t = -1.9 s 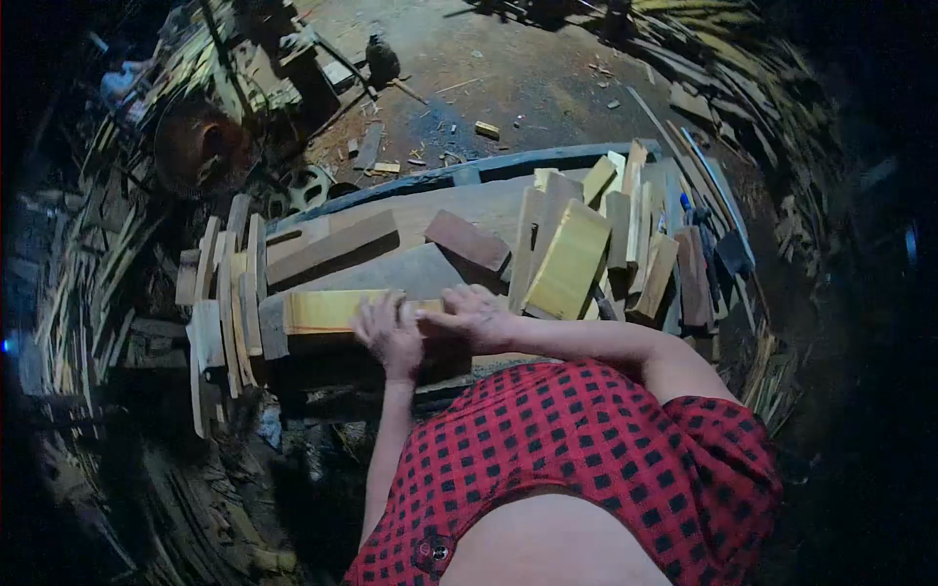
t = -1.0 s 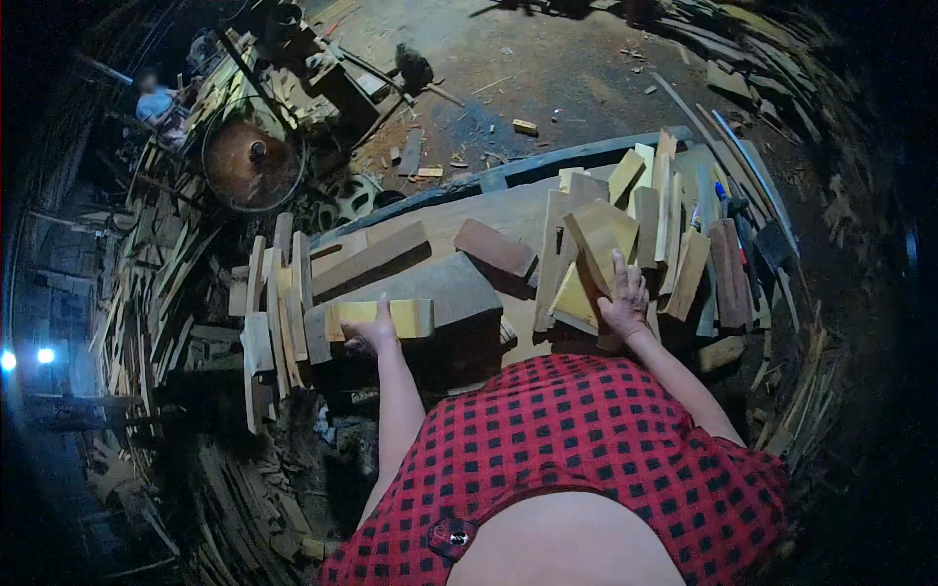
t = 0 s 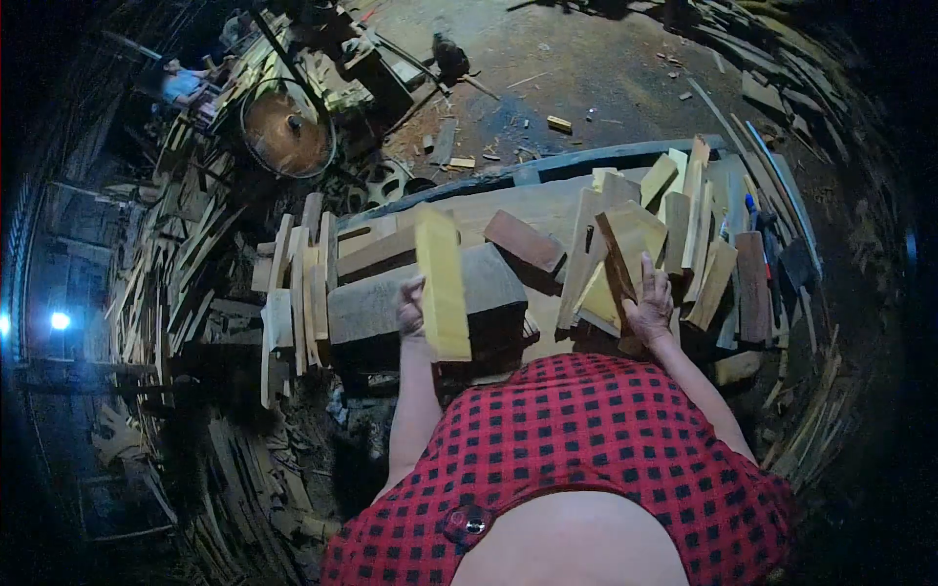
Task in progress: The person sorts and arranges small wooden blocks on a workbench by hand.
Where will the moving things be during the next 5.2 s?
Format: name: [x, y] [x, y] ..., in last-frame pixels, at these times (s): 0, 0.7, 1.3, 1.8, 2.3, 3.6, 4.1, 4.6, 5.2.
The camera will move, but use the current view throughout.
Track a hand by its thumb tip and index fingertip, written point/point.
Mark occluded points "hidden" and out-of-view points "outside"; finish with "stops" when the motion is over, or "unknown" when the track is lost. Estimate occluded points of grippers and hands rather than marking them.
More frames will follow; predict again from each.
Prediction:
yellow wooden block: [443, 286] [568, 248] [553, 264] stops
orange-brown wooden sanding block: [621, 255] [624, 251] [623, 254] [630, 250] [634, 252] [633, 250] [626, 251] [577, 232] [439, 297]
long brown wooden block: [384, 251] [384, 251] [384, 251] [390, 244] [388, 248] [420, 296] [422, 294] [421, 298] [417, 302]
left hand: [404, 287]/[419, 266] [578, 257]/[554, 223] [500, 262]/[486, 237] [391, 254]/[385, 231] [386, 260]/[385, 234] [411, 307]/[419, 288] [450, 305]/[426, 270] [438, 312]/[415, 280] [421, 291]/[407, 280]
right hand: [627, 303]/[644, 255] [630, 302]/[649, 255] [633, 298]/[645, 253] [636, 304]/[651, 255] [640, 301]/[651, 253] [641, 301]/[652, 254] [632, 302]/[644, 254] [597, 287]/[600, 236] [474, 311]/[437, 298]

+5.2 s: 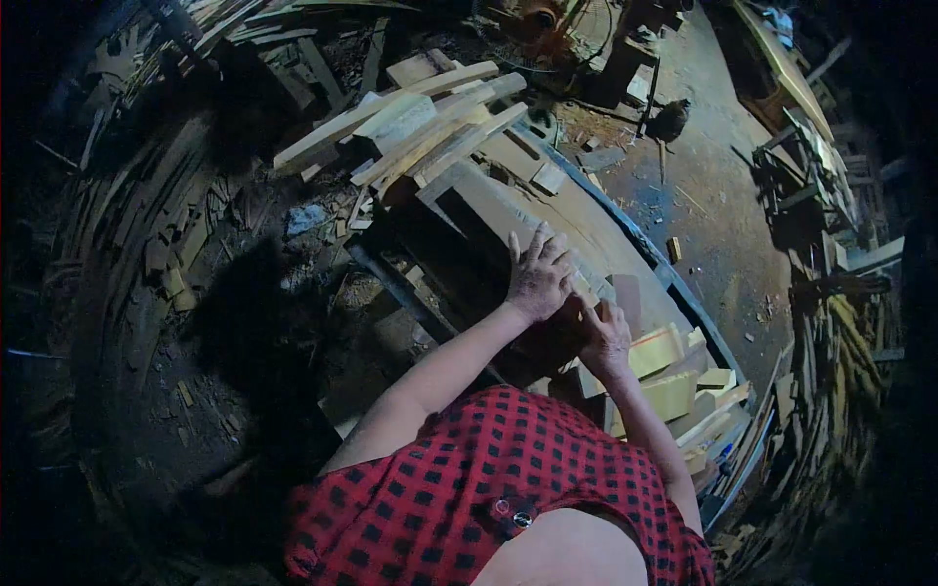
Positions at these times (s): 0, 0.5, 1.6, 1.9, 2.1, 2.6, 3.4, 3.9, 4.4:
orange-brown wooden sanding block: [577, 294] [525, 238] [566, 299] [494, 204] [500, 214] [585, 321] [542, 261] [568, 291] [508, 214]
left hand: [572, 274]/[571, 252] [518, 215]/[516, 200] [560, 270]/[556, 248] [492, 183]/[488, 174] [497, 192]/[493, 180] [583, 294]/[577, 279] [532, 231]/[525, 219] [561, 264]/[557, 250] [501, 181]/[496, 171]
right hand: [582, 330]/[578, 294] [542, 278]/[529, 240] [573, 330]/[565, 294] [508, 237]/[494, 201] [518, 251]/[505, 214] [587, 365]/[584, 319] [551, 297]/[539, 250] [575, 326]/[566, 285] [521, 240]/[509, 205]

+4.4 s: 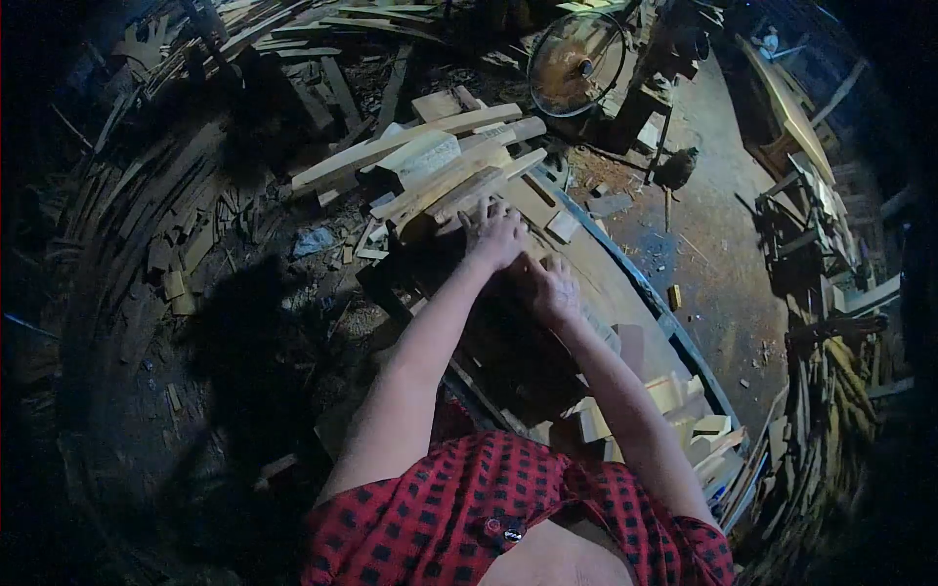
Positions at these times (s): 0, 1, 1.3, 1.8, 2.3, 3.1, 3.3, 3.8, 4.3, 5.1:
orange-brown wooden sanding block: [525, 261] [508, 245] [542, 297] [562, 322] [514, 244] [530, 271] [517, 248] [580, 336] stops
left hand: [520, 228]/[515, 217] [506, 215]/[501, 209] [539, 266]/[532, 256] [561, 293]/[556, 286] [514, 217]/[508, 209] [528, 241]/[523, 236] [511, 218]/[507, 215] [576, 305]/[572, 297] stops
right hand: [536, 287]/[527, 253] [519, 274]/[509, 233] [549, 330]/[543, 289] [571, 354]/[565, 315] [516, 278]/[512, 238] [538, 303]/[529, 263] [524, 272]/[516, 241] [585, 370]/[581, 334] stops

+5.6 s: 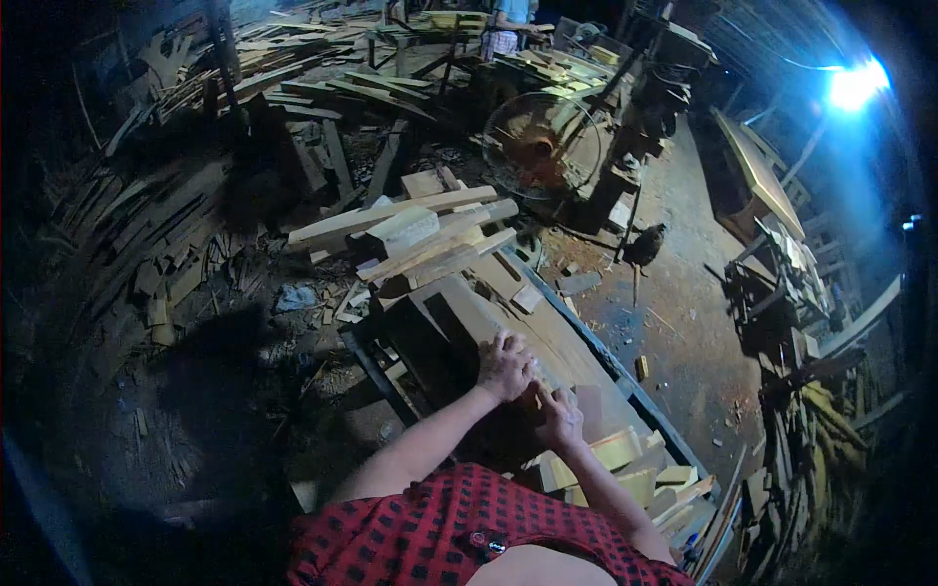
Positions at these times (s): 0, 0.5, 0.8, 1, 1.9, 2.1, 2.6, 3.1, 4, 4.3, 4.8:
orange-brown wooden sanding block: [533, 391] [473, 309] [495, 348] [535, 398] [483, 330] [524, 385] [501, 347] [493, 339] [519, 367] stops
left hand: [530, 363]/[528, 355] [468, 280]/[465, 280] [491, 316]/[486, 310] [532, 368]/[528, 361] [480, 299]/[476, 295] [522, 356]/[516, 349] [499, 320]/[494, 314] [491, 309]/[487, 304] [517, 333]/[503, 325] [515, 334]/[505, 328] [515, 336]/[507, 333]
right hand: [539, 422]/[536, 383] [481, 332]/[475, 298] [504, 376]/[498, 339] [542, 427]/[538, 389] [494, 356]/[487, 321] [533, 412]/[528, 376] [509, 372]/[505, 336] [502, 365]/[497, 327] [525, 394]/[523, 361] stops

